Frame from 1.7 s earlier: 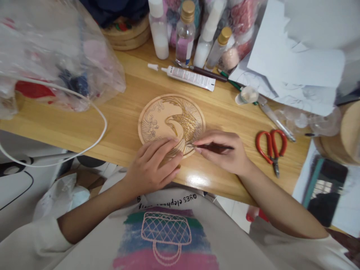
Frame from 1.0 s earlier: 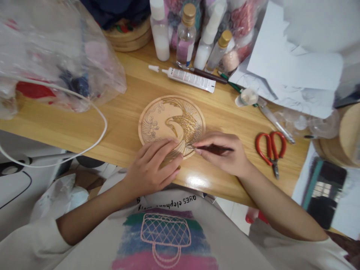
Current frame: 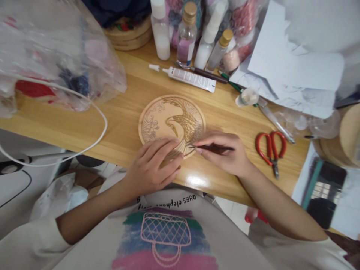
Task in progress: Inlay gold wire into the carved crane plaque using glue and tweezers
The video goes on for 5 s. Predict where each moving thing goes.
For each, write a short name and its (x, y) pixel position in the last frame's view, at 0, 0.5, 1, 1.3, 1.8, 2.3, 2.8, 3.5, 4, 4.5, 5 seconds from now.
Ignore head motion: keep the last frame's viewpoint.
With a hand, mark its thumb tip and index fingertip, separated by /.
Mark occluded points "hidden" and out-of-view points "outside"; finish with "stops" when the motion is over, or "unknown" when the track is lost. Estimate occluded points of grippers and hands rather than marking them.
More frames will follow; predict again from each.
dark metal tweezers: (211, 147) (215, 144) (213, 138) (213, 137) (205, 141) (205, 143) (203, 147) stops
left hand: (177, 167)/(181, 157) (178, 167)/(181, 155) (171, 160)/(177, 156) (165, 159)/(177, 155) (165, 159)/(176, 154) (172, 159)/(173, 150) (171, 158)/(178, 154) (171, 159)/(178, 155) (172, 159)/(178, 154) (170, 158)/(176, 151) (174, 158)/(181, 153)
right hand: (197, 150)/(193, 148) (198, 147)/(196, 143) (203, 144)/(199, 130) (203, 141)/(199, 127) (203, 144)/(195, 137) (200, 144)/(196, 136) (196, 147)/(191, 142) stops

